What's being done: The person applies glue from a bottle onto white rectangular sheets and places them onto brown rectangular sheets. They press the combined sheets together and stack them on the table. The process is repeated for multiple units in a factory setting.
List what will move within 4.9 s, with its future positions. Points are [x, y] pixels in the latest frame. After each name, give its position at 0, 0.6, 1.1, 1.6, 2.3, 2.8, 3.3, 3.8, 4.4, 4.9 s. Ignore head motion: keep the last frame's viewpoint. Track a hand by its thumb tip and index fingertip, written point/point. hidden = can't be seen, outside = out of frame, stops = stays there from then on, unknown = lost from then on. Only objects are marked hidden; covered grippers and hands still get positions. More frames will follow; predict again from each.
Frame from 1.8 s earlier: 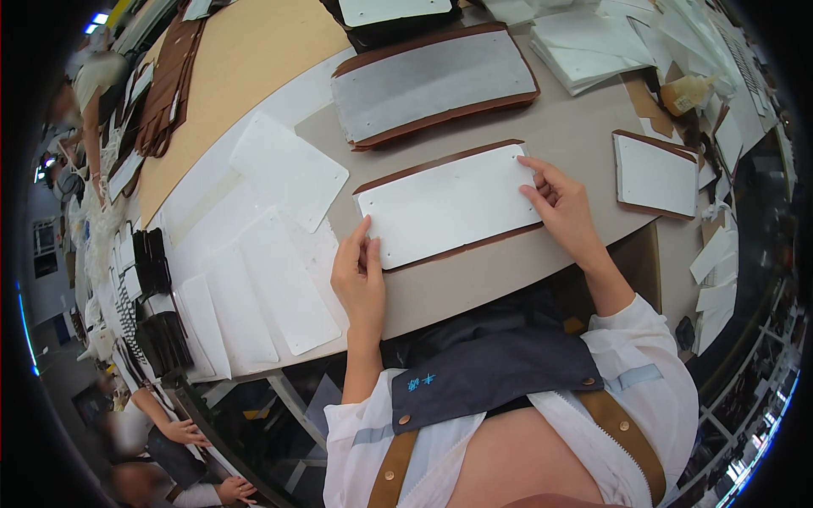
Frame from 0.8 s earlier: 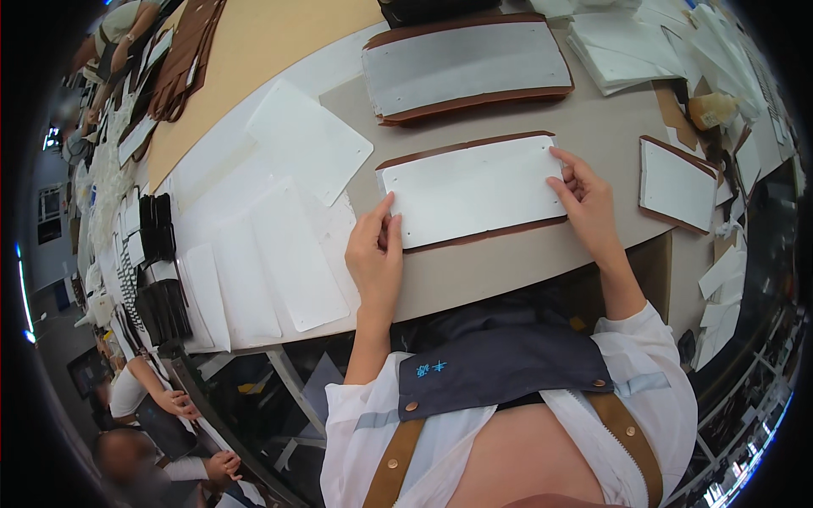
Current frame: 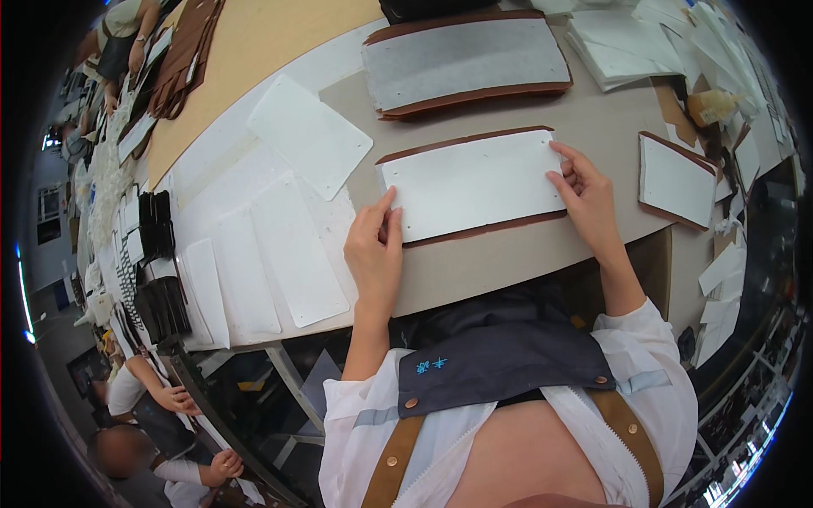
white rectangular sheet: [471, 184] [473, 183] [473, 183] [474, 184] [473, 181] [472, 169] [464, 178] [466, 177] [670, 142] [669, 178]
brown sheet with grey lining: [471, 187] [471, 187] [471, 187] [471, 187] [471, 187] [471, 187] [471, 187] [466, 182] [668, 143] [669, 179]
left hand: [396, 213]/[393, 192] [390, 214]/[388, 191] [390, 214]/[387, 190] [393, 213]/[391, 192] [397, 218]/[393, 187] [454, 188]/[443, 144] [412, 181]/[386, 142] [377, 180]/[378, 177] [444, 178]/[445, 155] [457, 88]/[451, 66]
right hand: [550, 176]/[551, 147] [544, 177]/[545, 149] [544, 177]/[546, 149] [546, 175]/[545, 148] [555, 181]/[547, 147] [458, 186]/[452, 141] [501, 175]/[518, 119] [555, 190]/[562, 145] [716, 184]/[712, 170] [672, 180]/[695, 166]

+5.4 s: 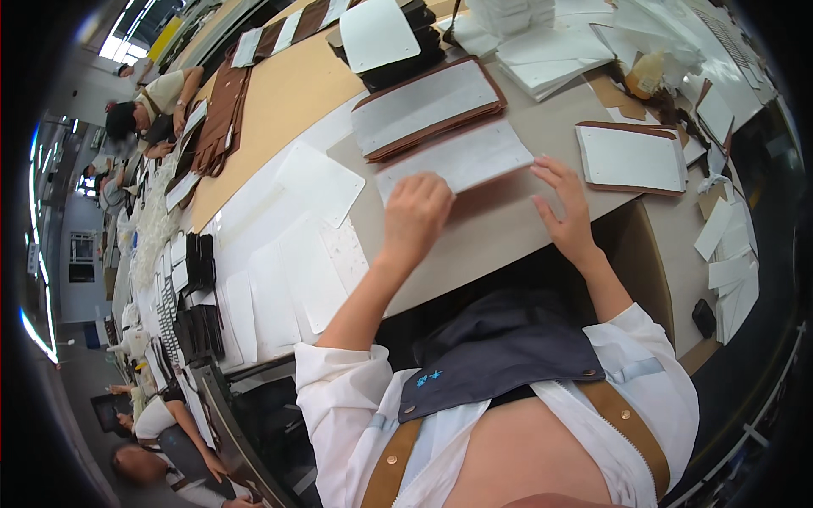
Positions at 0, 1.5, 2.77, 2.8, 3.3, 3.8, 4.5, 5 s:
white rectangular sheet: [320, 183] [337, 165] [456, 199] stops
brown sheet with grey lining: [455, 163] [459, 199] stops
left hand: [450, 197]/[445, 192] [279, 222]/[270, 204] [399, 230]/[395, 212] stops
right hand: [535, 200]/[536, 172] [487, 183]/[482, 150] [523, 186]/[520, 165] stops

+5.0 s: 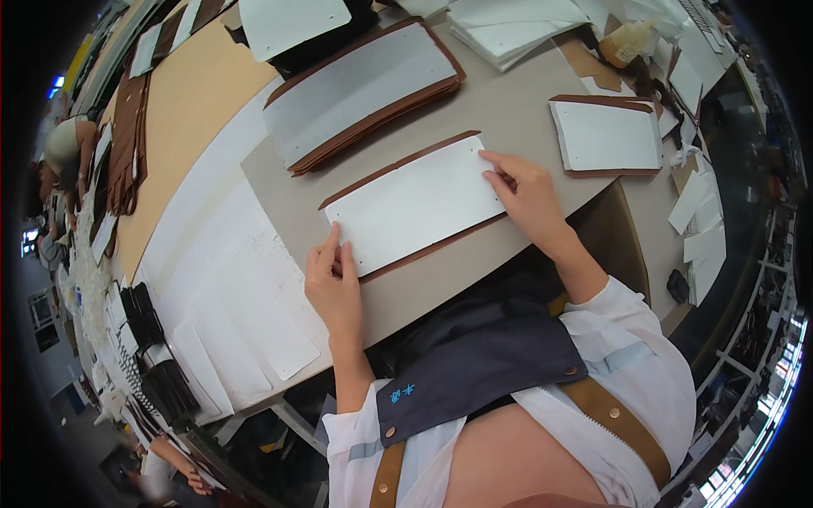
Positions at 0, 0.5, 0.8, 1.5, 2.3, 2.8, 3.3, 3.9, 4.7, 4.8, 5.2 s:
white rectangular sheet: [414, 204] [415, 203] [415, 203] [415, 204] [415, 201] [412, 205] [417, 191] [414, 197] [420, 199] [432, 203] [608, 124]
brown sheet with grey lining: [414, 206] [414, 206] [414, 206] [414, 206] [414, 206] [414, 206] [414, 206] [414, 206] [420, 201] [433, 206] [607, 127]
right hand: [489, 175]/[484, 155] [488, 175]/[483, 153] [488, 174]/[482, 154] [488, 175]/[482, 158] [489, 187]/[481, 157] [479, 182]/[476, 149] [404, 215]/[390, 171] [470, 175]/[478, 121] [497, 161]/[489, 143] [512, 158]/[504, 146] [661, 121]/[658, 113]

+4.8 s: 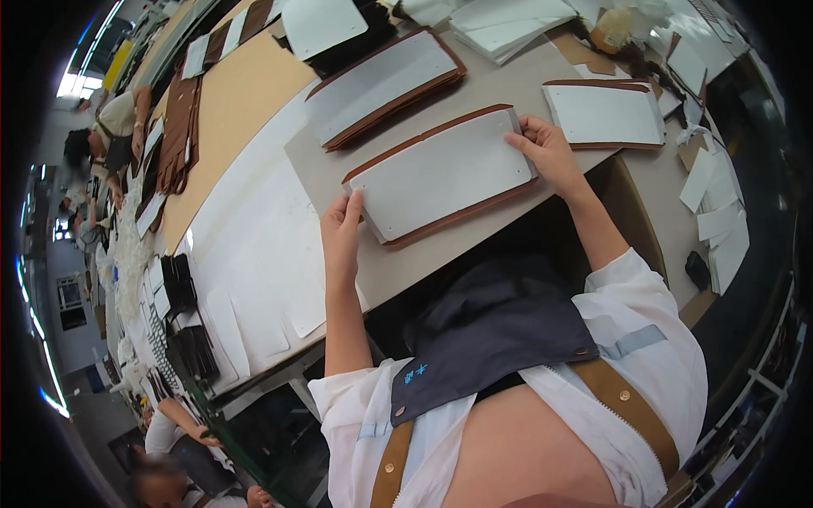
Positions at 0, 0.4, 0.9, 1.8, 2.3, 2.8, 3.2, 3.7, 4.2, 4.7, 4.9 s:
white rectangular sheet: [441, 175] [608, 108] [603, 114] stops
brown sheet with grey lining: [441, 177] [608, 110] stops
white rectangular sheet: [291, 278] [291, 278] [291, 278] [291, 278] [291, 278] [291, 278] [291, 278] [291, 278] [308, 290] [381, 216] [403, 198]
brown sheet with grey lining: [382, 86] [382, 86] [382, 86] [382, 85] [381, 85] [408, 141] [423, 173] [410, 184] [404, 171] stops
left hand: [357, 192]/[369, 191] [376, 187]/[386, 184] [381, 115]/[366, 98] [373, 110]/[376, 109] [373, 113]/[376, 112] [397, 170]/[399, 168] [443, 237]/[423, 193] [368, 297]/[324, 272] [316, 343]/[313, 333] [341, 265]/[332, 250] [360, 238]/[360, 225]
right hand: [509, 135]/[504, 127] [658, 98]/[655, 92] [534, 125]/[541, 96] [513, 146]/[514, 125] [514, 143]/[515, 125] [517, 142]/[517, 124] [449, 205]/[432, 168] [463, 245]/[431, 204] [460, 232]/[435, 193] [463, 165]/[451, 142] [483, 156]/[478, 149]

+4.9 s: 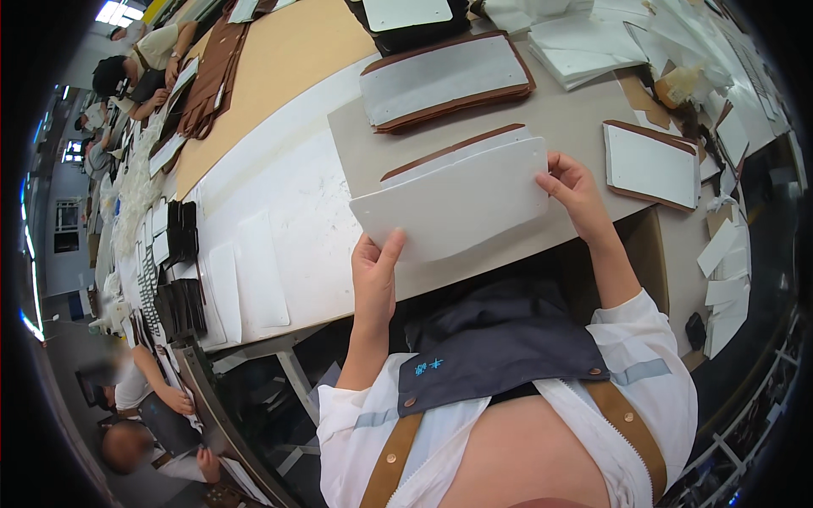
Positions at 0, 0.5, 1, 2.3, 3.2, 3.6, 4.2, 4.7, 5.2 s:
white rectangular sheet: [452, 201] [463, 168] [456, 160] [451, 170] [468, 161] [468, 164] [467, 170] [470, 180] [464, 186]
left hand: [397, 231]/[398, 216] [403, 218]/[388, 194] [404, 217]/[398, 195] [404, 217]/[401, 197] [402, 219]/[397, 198] [401, 218]/[397, 197] [402, 219]/[399, 198] [403, 219]/[400, 195] [392, 211]/[393, 189]
right hand: [537, 178]/[533, 170] [534, 162]/[536, 147] [528, 164]/[526, 142] [529, 163]/[528, 141] [526, 165]/[524, 144] [528, 165]/[526, 147] [527, 165]/[526, 149] [530, 161]/[525, 143] [531, 162]/[525, 137]

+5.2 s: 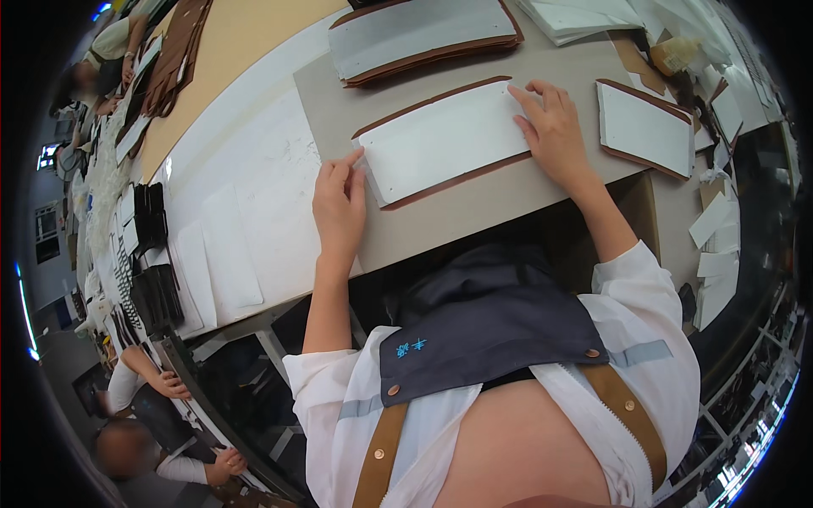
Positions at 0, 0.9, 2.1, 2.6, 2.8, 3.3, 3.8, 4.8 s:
white rectangular sheet: [443, 141] [436, 137] [636, 125] [642, 127] stops
brown sheet with grey lining: [443, 142] [443, 142] [636, 128] [643, 129] stops
brown sheet with grey lining: [423, 33] [423, 33] [423, 33] [423, 33] [429, 23] [425, 27] [452, 127] [447, 147]
white rectangular sheet: [232, 248] [232, 248] [232, 248] [232, 248] [232, 248] [232, 248] [232, 248] [255, 273]
left hand: [365, 173]/[365, 149] [437, 181]/[395, 123] [418, 60]/[407, 40] [423, 58]/[415, 31] [422, 50]/[415, 31] [409, 47]/[411, 47] [453, 180]/[447, 145] [275, 317]/[266, 303]
right hand: [516, 117]/[509, 90] [459, 159]/[474, 89] [686, 134]/[697, 131] [591, 131]/[597, 112] [541, 140]/[542, 122] [542, 138]/[543, 124] [533, 147]/[536, 119] [495, 208]/[476, 167]

